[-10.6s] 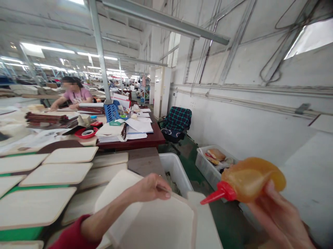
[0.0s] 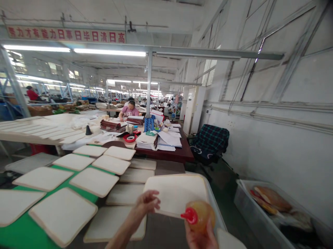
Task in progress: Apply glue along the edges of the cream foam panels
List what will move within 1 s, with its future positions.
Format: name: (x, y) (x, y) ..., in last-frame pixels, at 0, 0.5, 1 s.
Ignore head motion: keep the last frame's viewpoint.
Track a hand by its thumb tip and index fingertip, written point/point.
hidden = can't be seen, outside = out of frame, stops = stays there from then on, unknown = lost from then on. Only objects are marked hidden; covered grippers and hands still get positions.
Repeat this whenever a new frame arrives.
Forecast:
cream foam panel with rounded corners: (176, 194) (166, 204) (152, 212)
left hand: (161, 203)/(160, 196) (176, 187)/(177, 182) (163, 188)/(163, 191)

